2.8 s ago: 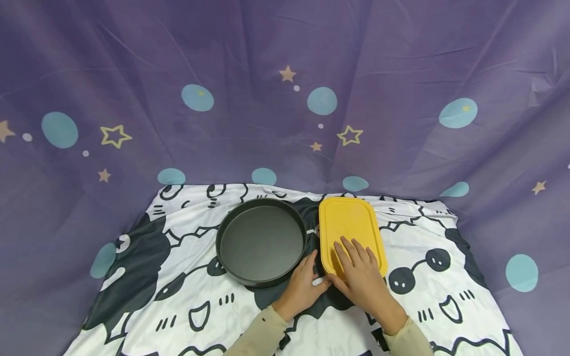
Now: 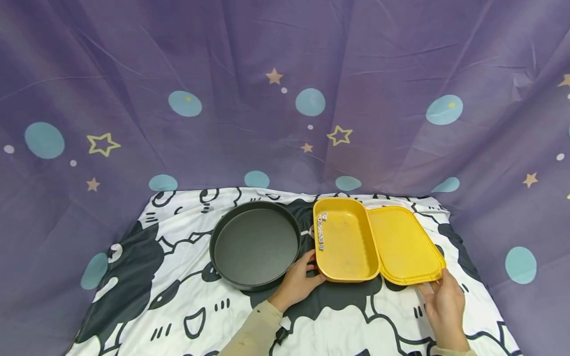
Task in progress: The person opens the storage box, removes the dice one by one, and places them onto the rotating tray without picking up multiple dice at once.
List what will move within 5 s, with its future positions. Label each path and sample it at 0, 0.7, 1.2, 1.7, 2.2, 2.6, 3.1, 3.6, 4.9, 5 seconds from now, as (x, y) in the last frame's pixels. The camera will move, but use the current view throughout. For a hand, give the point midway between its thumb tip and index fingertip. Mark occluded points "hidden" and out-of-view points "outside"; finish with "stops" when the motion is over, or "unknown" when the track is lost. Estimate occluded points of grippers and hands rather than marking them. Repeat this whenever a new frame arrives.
small white die: (325, 215) (325, 215) (325, 215) (325, 215) (325, 215) (325, 215) (325, 215) (324, 216) (312, 205) (307, 204)
left hand: (316, 262) (312, 263) (290, 265) (237, 251) (206, 253) stops
right hand: (441, 265) (434, 253) (403, 229) (361, 206) (333, 197) (325, 203) (322, 218) (320, 220) (307, 208) (303, 207)

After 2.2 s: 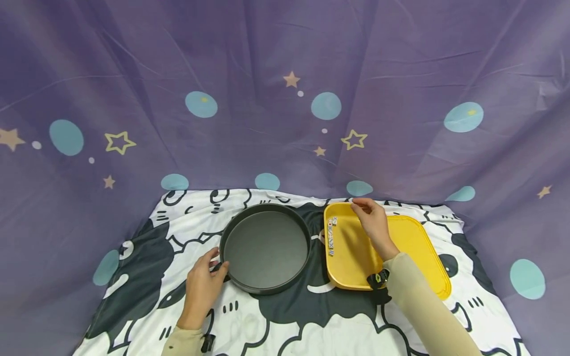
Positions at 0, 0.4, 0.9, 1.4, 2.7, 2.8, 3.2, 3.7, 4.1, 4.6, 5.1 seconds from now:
small white die: (335, 220) (335, 220) (335, 220) (335, 221) (324, 209) (319, 208) (298, 203) (267, 208) (257, 212) (262, 236) (262, 236)
right hand: (345, 202) (336, 208) (332, 222) (330, 224) (319, 212) (314, 211) (291, 207) (262, 211) (251, 215) (251, 215) (288, 202)

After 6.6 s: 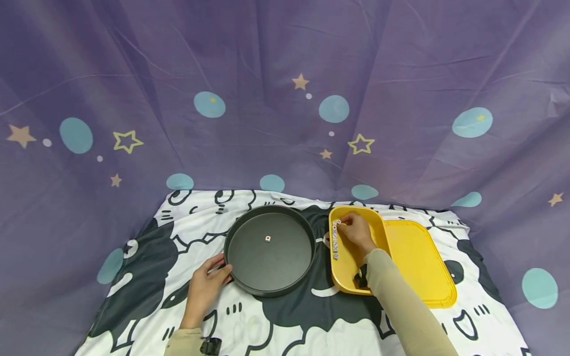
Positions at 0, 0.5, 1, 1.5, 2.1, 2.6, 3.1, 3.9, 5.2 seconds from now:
small white die: (338, 222) (340, 220) (336, 211) (315, 203) (279, 201) (261, 209) (260, 216) (265, 228) (265, 228)
right hand: (334, 224) (335, 223) (330, 213) (309, 205) (273, 203) (255, 211) (253, 217) (287, 201) (332, 222)

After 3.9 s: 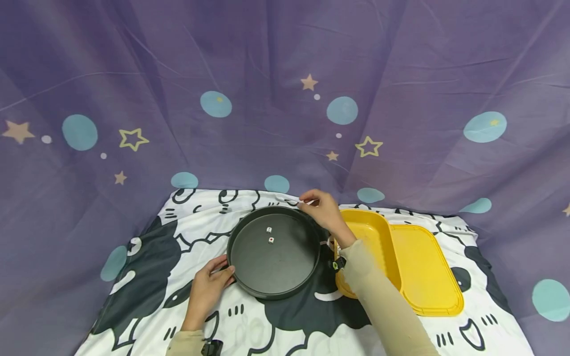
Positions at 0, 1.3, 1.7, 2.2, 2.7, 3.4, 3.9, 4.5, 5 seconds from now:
small white die: (339, 227) (339, 227) (339, 226) (340, 226) (341, 219) (332, 207) (302, 205) (271, 212) (264, 218)
right hand: (292, 203) (337, 224) (334, 227) (334, 227) (336, 222) (324, 208) (295, 206) (266, 215) (260, 218)

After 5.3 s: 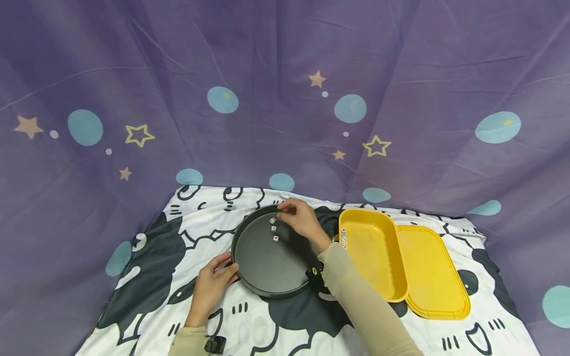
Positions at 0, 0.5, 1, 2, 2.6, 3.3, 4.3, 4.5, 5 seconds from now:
small white die: (343, 231) (343, 231) (343, 231) (343, 231) (344, 230) (347, 220) (304, 210) (291, 211) (272, 217)
right hand: (271, 212) (309, 202) (337, 211) (340, 231) (339, 231) (339, 222) (298, 210) (285, 210) (267, 215)

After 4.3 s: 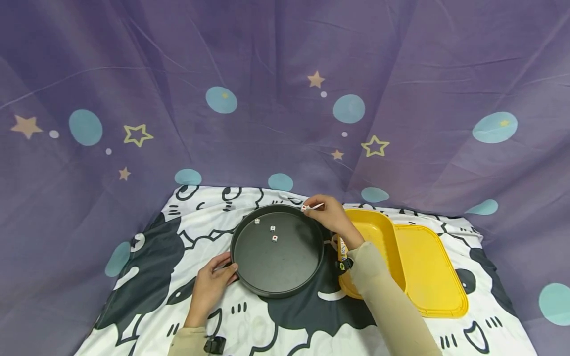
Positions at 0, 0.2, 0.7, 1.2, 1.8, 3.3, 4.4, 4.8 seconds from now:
small white die: (304, 207) (291, 208) (272, 213) (312, 241) stops
small white die: (343, 235) (343, 235) (343, 235) (343, 235) (343, 235) (343, 233) (334, 216) (315, 211)
right hand: (297, 210) (284, 209) (266, 215) (273, 214) (322, 208) (338, 234) (326, 216) (306, 212)

